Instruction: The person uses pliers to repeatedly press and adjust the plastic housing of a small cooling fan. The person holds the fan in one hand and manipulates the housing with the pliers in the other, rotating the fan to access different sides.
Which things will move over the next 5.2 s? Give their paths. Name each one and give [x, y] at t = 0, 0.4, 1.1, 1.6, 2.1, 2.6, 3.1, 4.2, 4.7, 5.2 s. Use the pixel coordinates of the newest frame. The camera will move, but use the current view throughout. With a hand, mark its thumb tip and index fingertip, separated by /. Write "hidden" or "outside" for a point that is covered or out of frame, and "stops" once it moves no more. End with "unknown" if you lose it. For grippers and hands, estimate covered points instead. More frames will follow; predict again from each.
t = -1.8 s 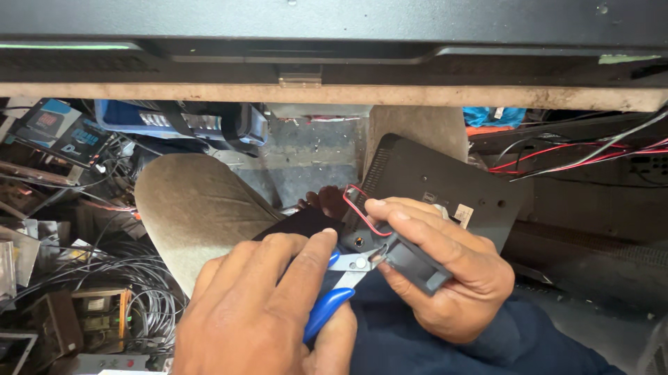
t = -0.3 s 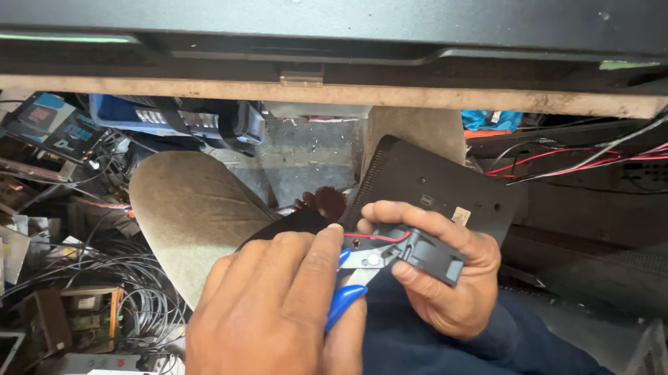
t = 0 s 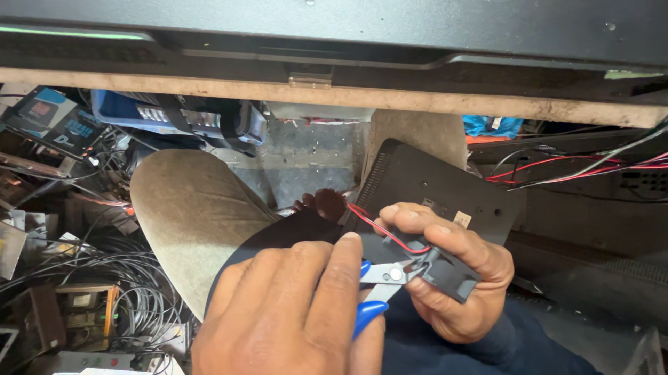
blue-handled cutting pliers: [372, 290] [381, 288] [386, 291] [384, 295] [364, 298] [375, 268] [370, 261] [350, 284] [352, 281] [311, 271]
small black cooling fan with red wire: [436, 269] [442, 276] [444, 280] [444, 283] [435, 255] [433, 263] [421, 268] [429, 279] [422, 284] [416, 282]
left hand: [368, 321]/[349, 236] [375, 322]/[354, 244] [379, 320]/[358, 254] [361, 305]/[352, 257] [342, 314]/[333, 235] [344, 251]/[343, 215] [330, 256]/[330, 220] [342, 316]/[329, 229] [338, 314]/[327, 242] [324, 252]/[347, 231]
right hand: [407, 283]/[432, 240] [409, 284]/[436, 238] [409, 288]/[444, 243] [408, 289]/[446, 247] [448, 268]/[439, 223] [408, 279]/[408, 236] [384, 271]/[396, 227] [387, 278]/[402, 225] [386, 281]/[401, 229] [406, 299]/[382, 269]

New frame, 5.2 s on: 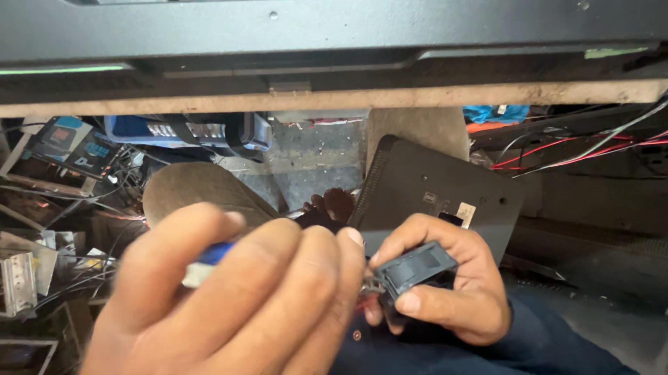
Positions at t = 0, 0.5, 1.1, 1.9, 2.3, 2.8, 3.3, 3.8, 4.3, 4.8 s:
blue-handled cutting pliers: [303, 273] [294, 244] [308, 258] [341, 285] [321, 289] [348, 298] [350, 307] [347, 294] [357, 298] [364, 297]
small black cooling fan with red wire: [417, 277] [420, 305] [423, 311] [416, 301] [408, 278] [410, 292] [414, 298] [418, 282] [413, 300] [414, 301]
left hand: [316, 254]/[335, 233] [354, 297]/[364, 279] [359, 317]/[352, 306] [299, 298]/[323, 244] [300, 306]/[300, 237] [307, 295]/[320, 248] [306, 318]/[313, 276] [307, 288]/[323, 240] [323, 290]/[330, 259] [327, 311]/[313, 287]
right hand: [408, 295]/[384, 266] [427, 321]/[386, 319] [418, 324]/[370, 330] [417, 311]/[382, 319] [397, 289]/[364, 265] [400, 310]/[369, 290] [405, 317]/[376, 303] [410, 294]/[375, 271] [404, 309]/[374, 296] [403, 311]/[375, 301]

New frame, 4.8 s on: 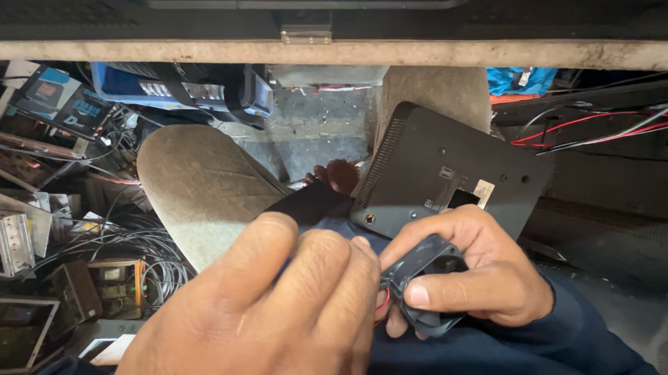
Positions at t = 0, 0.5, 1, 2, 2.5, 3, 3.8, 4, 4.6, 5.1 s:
blue-handled cutting pliers: [380, 281] [337, 273] [350, 284] [364, 271] [349, 275] [345, 301] [351, 299] [357, 299] [363, 313] [313, 272]
small black cooling fan with red wire: [428, 283] [438, 276] [431, 274] [426, 274] [429, 278] [423, 288] [417, 295] [416, 296] [429, 305] [425, 291]
left hand: [339, 294]/[324, 268] [308, 299]/[317, 235] [319, 288]/[325, 228] [320, 252]/[333, 220] [322, 297]/[332, 227] [348, 307]/[368, 260] [322, 306]/[329, 240] [330, 291]/[322, 256] [340, 315]/[333, 271] [322, 291]/[321, 250]
right hand: [417, 294]/[385, 281] [439, 285]/[399, 277] [418, 296]/[382, 257] [410, 291]/[383, 258] [416, 292]/[381, 263] [418, 300]/[381, 290] [408, 314]/[377, 301] [407, 315]/[377, 299] [422, 331]/[387, 315] [420, 313]/[383, 293]

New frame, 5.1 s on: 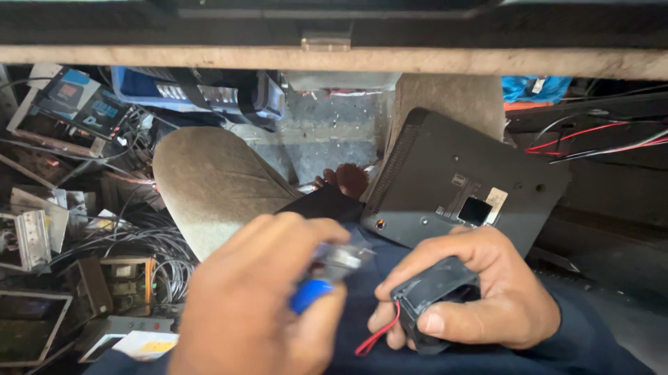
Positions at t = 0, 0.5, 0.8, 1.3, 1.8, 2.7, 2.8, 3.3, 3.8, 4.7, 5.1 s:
blue-handled cutting pliers: [324, 275] [290, 266] [305, 284] [377, 312] [381, 318] [326, 267] [319, 230] [327, 259] [335, 287] [320, 277] [326, 273]
small black cooling fan with red wire: [436, 298] [441, 290] [444, 286] [443, 301] [443, 308] [439, 288] [444, 295] [429, 258] [433, 261] [417, 227] [412, 225]
left hand: [332, 295]/[332, 253] [310, 262]/[322, 231] [302, 292]/[324, 265] [339, 296]/[365, 269] [355, 302]/[345, 284] [360, 270]/[340, 233] [339, 246]/[323, 206] [312, 276]/[305, 208] [345, 304]/[346, 237] [326, 292]/[318, 236] [324, 286]/[318, 230]
right hand: [431, 320]/[393, 299] [466, 319]/[453, 254] [433, 308]/[396, 268] [437, 324]/[400, 300] [432, 330]/[399, 306] [429, 309]/[401, 278] [431, 312]/[404, 276] [428, 273]/[393, 237] [409, 278]/[389, 221] [447, 187]/[386, 178] [448, 192]/[387, 177]

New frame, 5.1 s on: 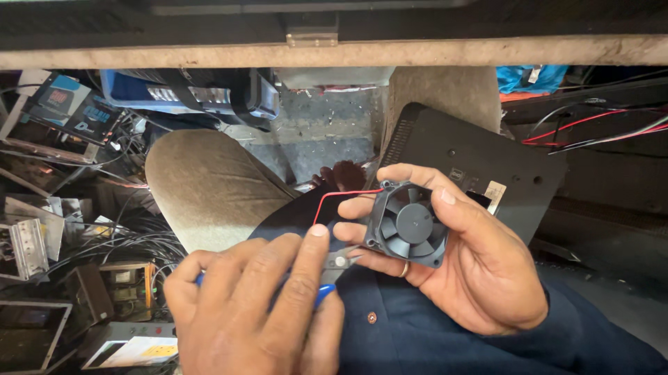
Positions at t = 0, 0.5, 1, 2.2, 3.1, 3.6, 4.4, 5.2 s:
blue-handled cutting pliers: [324, 275] [348, 268] [355, 267] [313, 279] [353, 286] [359, 286] [359, 286] [366, 294]
small black cooling fan with red wire: [409, 223] [413, 226] [420, 224] [398, 242] [424, 242] [430, 253] [431, 251] [443, 254]
left hand: [322, 287]/[314, 231] [339, 288]/[328, 230] [350, 290]/[328, 232] [342, 260]/[340, 248] [353, 314]/[339, 241] [374, 324]/[355, 246] [363, 329]/[353, 238] [372, 340]/[362, 253]
right hand: [445, 187]/[382, 174] [451, 195]/[389, 175] [457, 190]/[397, 173] [409, 248]/[390, 213] [412, 251]/[391, 214] [423, 257]/[395, 230] [421, 263]/[398, 233] [430, 277]/[404, 238]

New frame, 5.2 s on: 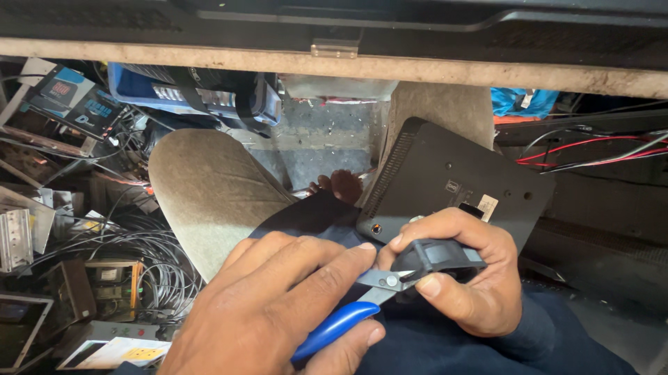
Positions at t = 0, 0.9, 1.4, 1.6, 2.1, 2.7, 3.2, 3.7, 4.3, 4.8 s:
blue-handled cutting pliers: [365, 294] [371, 304] [376, 306] [376, 307] [371, 312] [367, 313] [366, 311] [369, 319] [362, 306] [354, 285]
small black cooling fan with red wire: [438, 260] [436, 267] [440, 269] [440, 269] [435, 272] [436, 276] [434, 273] [440, 282] [432, 269] [434, 265]
left hand: [368, 338]/[363, 254] [370, 347]/[371, 260] [375, 350]/[375, 265] [377, 346]/[376, 265] [399, 368]/[370, 268] [391, 355]/[334, 271] [385, 348]/[340, 270] [388, 355]/[349, 272] [378, 343]/[338, 277] [330, 318]/[344, 238]
right hand: [425, 281]/[402, 244] [427, 293]/[405, 246] [433, 294]/[405, 249] [430, 295]/[404, 249] [426, 301]/[400, 254] [419, 301]/[395, 255] [418, 299]/[391, 254] [426, 313]/[396, 269] [423, 294]/[394, 257] [423, 273]/[399, 242]

